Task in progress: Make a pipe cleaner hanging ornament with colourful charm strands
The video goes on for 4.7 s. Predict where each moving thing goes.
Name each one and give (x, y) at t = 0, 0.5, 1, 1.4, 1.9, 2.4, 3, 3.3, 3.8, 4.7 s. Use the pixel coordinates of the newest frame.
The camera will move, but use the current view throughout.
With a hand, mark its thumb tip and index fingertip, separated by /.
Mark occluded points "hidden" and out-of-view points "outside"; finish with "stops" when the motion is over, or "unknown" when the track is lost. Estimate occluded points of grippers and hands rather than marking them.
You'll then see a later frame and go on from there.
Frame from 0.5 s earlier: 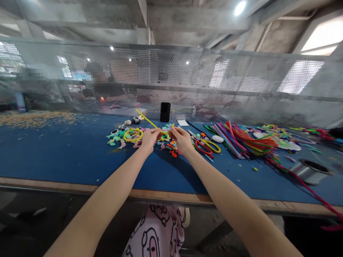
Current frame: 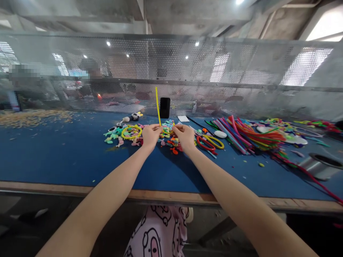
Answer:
yellow pipe cleaner: (159, 114) (162, 110) (162, 106) (173, 108) (171, 105) (156, 105) (176, 113) (183, 117) (187, 122) (175, 124)
left hand: (163, 127)/(162, 125) (163, 127)/(163, 124) (163, 125)/(163, 124) (164, 127)/(165, 125) (165, 127)/(166, 125) (161, 124)/(160, 122) (163, 128)/(165, 125) (167, 129)/(168, 128) stops
right hand: (171, 127)/(173, 128) (172, 128)/(172, 127) (172, 128)/(171, 126) (173, 128)/(170, 127) (173, 127)/(171, 125) (173, 125)/(174, 126) (178, 119)/(180, 116) (186, 116)/(184, 120) (170, 128)/(167, 125) (176, 124)/(174, 124)

